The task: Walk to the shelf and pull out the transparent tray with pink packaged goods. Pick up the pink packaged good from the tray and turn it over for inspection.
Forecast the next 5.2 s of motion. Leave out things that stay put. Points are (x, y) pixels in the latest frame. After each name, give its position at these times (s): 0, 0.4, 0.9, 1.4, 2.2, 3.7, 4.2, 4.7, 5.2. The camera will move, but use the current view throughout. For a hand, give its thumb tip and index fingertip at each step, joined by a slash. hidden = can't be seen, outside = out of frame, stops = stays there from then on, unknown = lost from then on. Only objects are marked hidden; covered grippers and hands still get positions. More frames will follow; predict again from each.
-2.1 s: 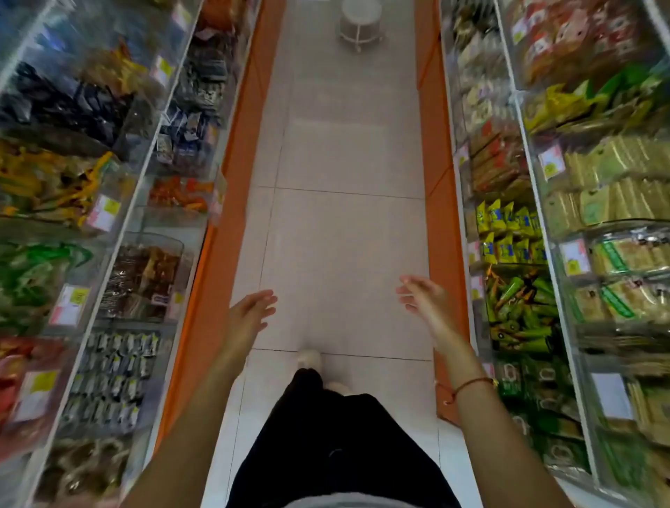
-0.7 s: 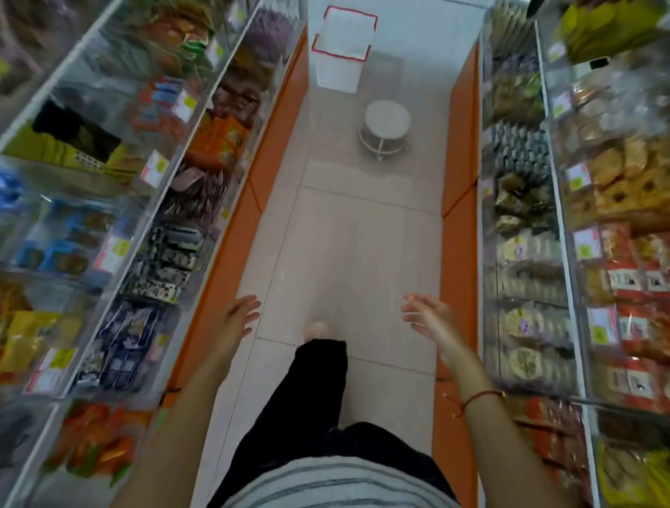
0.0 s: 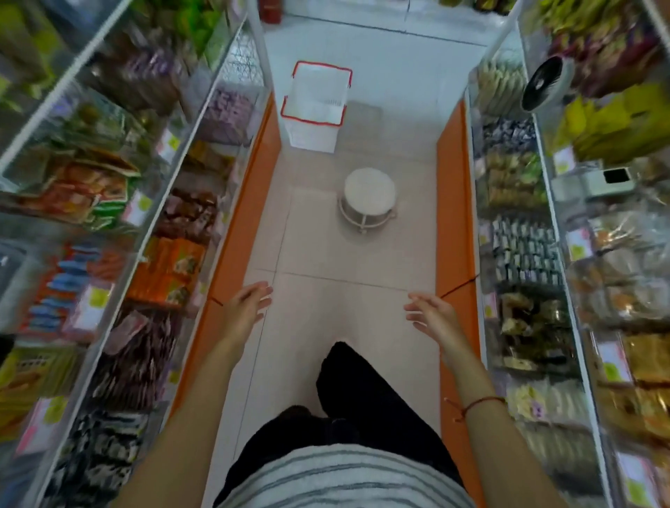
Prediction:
transparent tray of pink snack packets: (227, 115) (227, 115) (227, 115) (227, 115) (240, 122) (245, 114) stops
left hand: (262, 288)/(268, 284) (254, 180)/(258, 183) (259, 81)/(262, 82) (236, 65)/(241, 60) (229, 123)/(219, 123) (246, 114)/(256, 121) (243, 117)/(251, 119) (244, 108)/(232, 115) (238, 109)/(229, 108)
right hand: (413, 298)/(408, 298) (385, 180)/(382, 182) (375, 97)/(371, 100) (315, 34)/(314, 40) (245, 90)/(241, 90) (259, 84)/(255, 84) (255, 86)/(248, 84) (247, 82)/(238, 73) (189, 112)/(193, 116)

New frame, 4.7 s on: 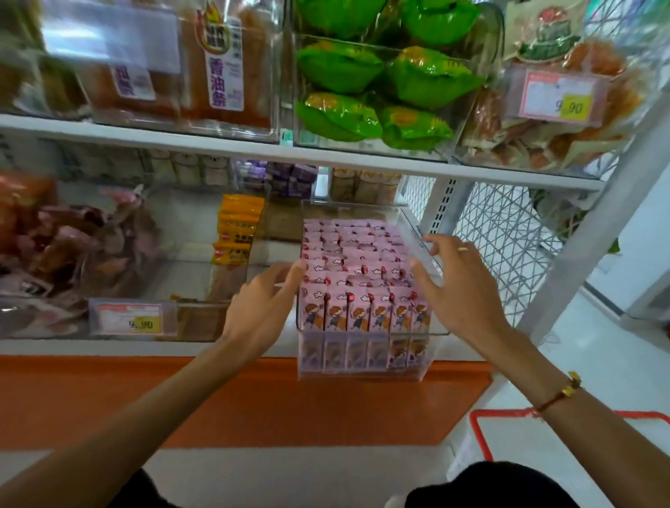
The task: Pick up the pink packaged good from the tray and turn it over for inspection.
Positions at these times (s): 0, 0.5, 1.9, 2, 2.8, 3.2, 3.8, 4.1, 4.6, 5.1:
pink cartoon snack packet: hidden (312, 228) (330, 293) (328, 288) (326, 252) (313, 257) (289, 248) (307, 234) (297, 218) (287, 194)
left hand: (303, 262)/(306, 261) (304, 254)/(308, 242) (325, 326)/(319, 295) (321, 317)/(313, 287) (333, 281)/(321, 245) (311, 258)/(332, 258) (297, 272)/(290, 244) (311, 248)/(287, 217) (292, 217)/(288, 207) (289, 199)/(283, 179)
right hand: (413, 259)/(423, 237) (311, 218)/(316, 230) (342, 258)/(329, 265) (345, 254)/(328, 266) (339, 253)/(336, 238) (320, 237)/(321, 224) (301, 306)/(311, 229) (313, 263)/(322, 220) (327, 225)/(317, 221) (323, 233)/(319, 219)

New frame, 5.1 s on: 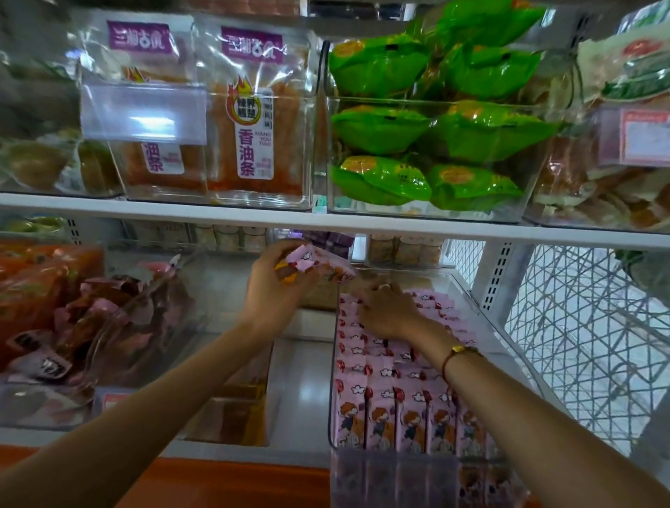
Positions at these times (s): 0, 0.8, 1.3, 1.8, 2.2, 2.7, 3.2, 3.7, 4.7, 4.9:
pink cartoon snack packet: (319, 264) (348, 300) hidden hidden hidden hidden hidden hidden hidden hidden
pink cartoon snack packet: hidden hidden (351, 301) (400, 298) (378, 355) (374, 322) (372, 345) (371, 332) (340, 328) (334, 318)
left hand: (322, 269)/(315, 248) (335, 300)/(336, 280) (336, 357)/(341, 331) (320, 323)/(313, 292) (392, 409)/(372, 335) (371, 357)/(360, 298) (380, 372)/(382, 331) (374, 367)/(367, 312) (314, 308)/(313, 287) (318, 310)/(311, 292)
right hand: (360, 304)/(356, 288) (364, 298)/(353, 273) (349, 296)/(348, 295) (433, 278)/(436, 274) (414, 317)/(406, 315) (383, 314)/(381, 295) (380, 317)/(378, 303) (390, 343)/(375, 297) (374, 333)/(346, 338) (373, 329)/(354, 322)

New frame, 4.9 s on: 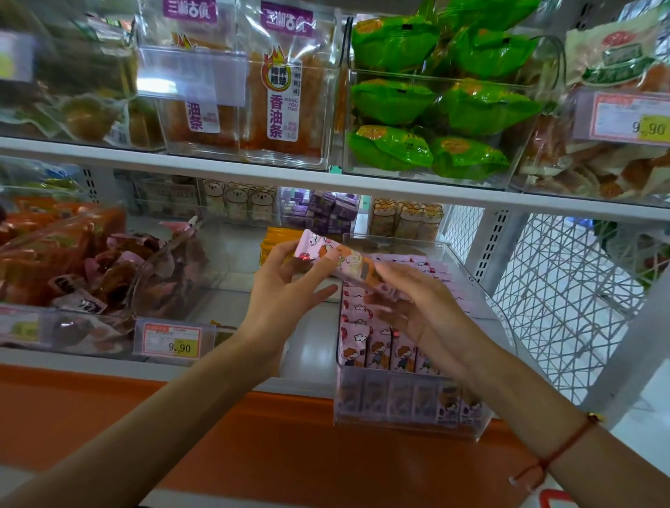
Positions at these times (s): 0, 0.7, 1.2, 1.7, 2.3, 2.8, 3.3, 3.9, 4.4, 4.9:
pink cartoon snack packet: (345, 263) (324, 230) (345, 232) (354, 261) hidden hidden hidden hidden hidden hidden
pink cartoon snack packet: hidden hidden hidden hidden (356, 269) (399, 250) (376, 291) (383, 268) (390, 271) (390, 281)
left hand: (333, 253)/(325, 242) (321, 235)/(313, 213) (342, 232)/(344, 213) (353, 249)/(359, 234) (347, 293)/(346, 271) (351, 269)/(343, 241) (385, 309)/(375, 269) (391, 287)/(387, 258) (397, 297)/(400, 261) (398, 293)/(390, 252)
right hand: (378, 270)/(361, 269) (367, 259)/(356, 256) (358, 279)/(349, 269) (359, 280)/(349, 269) (349, 272)/(348, 268) (431, 234)/(429, 232) (410, 268)/(395, 276) (399, 270)/(386, 252) (408, 274)/(391, 245) (419, 279)/(404, 264)

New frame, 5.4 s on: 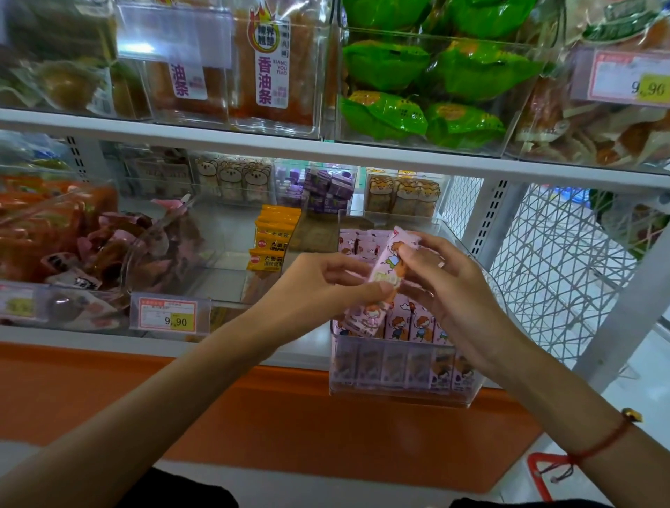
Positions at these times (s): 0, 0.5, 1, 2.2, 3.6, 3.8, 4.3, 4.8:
pink cartoon snack packet: (383, 279) (357, 244) (348, 222) hidden hidden hidden hidden hidden
pink cartoon snack packet: hidden hidden hidden (352, 256) (381, 260) (373, 267) (381, 260) (376, 240)
left hand: (393, 285)/(385, 270) (360, 240)/(350, 214) (359, 225)/(356, 202) (341, 277)/(339, 252) (384, 279)/(379, 240) (375, 271)/(372, 258) (375, 263)/(376, 276) (377, 281)/(351, 218)
right hand: (405, 253)/(396, 233) (378, 272)/(375, 239) (379, 297)/(378, 265) (342, 259)/(341, 259) (389, 248)/(390, 233) (386, 248)/(372, 249) (399, 238)/(395, 240) (402, 245)/(393, 228)

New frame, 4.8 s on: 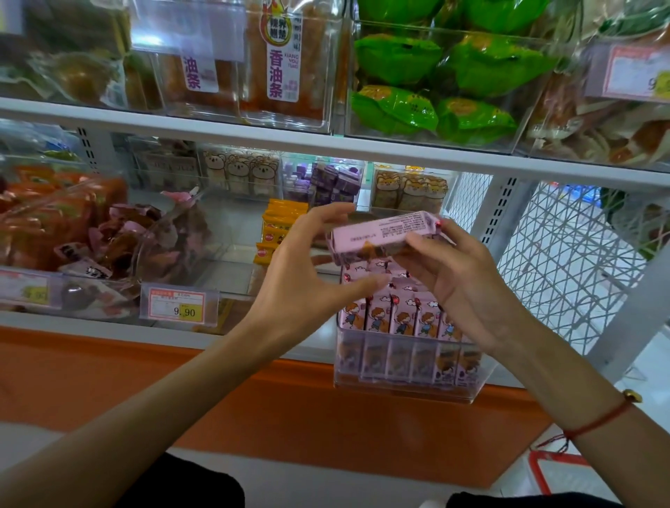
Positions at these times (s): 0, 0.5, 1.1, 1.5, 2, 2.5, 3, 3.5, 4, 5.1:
pink cartoon snack packet: (383, 235) (372, 243) (375, 244) (351, 235) (326, 210) (351, 205) (357, 234) (357, 237) (355, 248) hidden
left hand: (384, 276)/(359, 213) (376, 254)/(358, 214) (369, 271)/(364, 227) (364, 248)/(354, 217) (335, 214)/(320, 188) (359, 206)/(359, 189) (355, 223)/(365, 203) (357, 226)/(366, 221) (366, 230)/(360, 226) (397, 274)/(384, 231)
right hand: (409, 240)/(400, 224) (401, 248)/(386, 244) (364, 263)/(387, 213) (370, 266)/(370, 238) (374, 240)/(361, 231) (364, 254)/(350, 245) (374, 258)/(360, 243) (368, 262)/(355, 247) (376, 268)/(372, 247) (394, 253)/(392, 243)

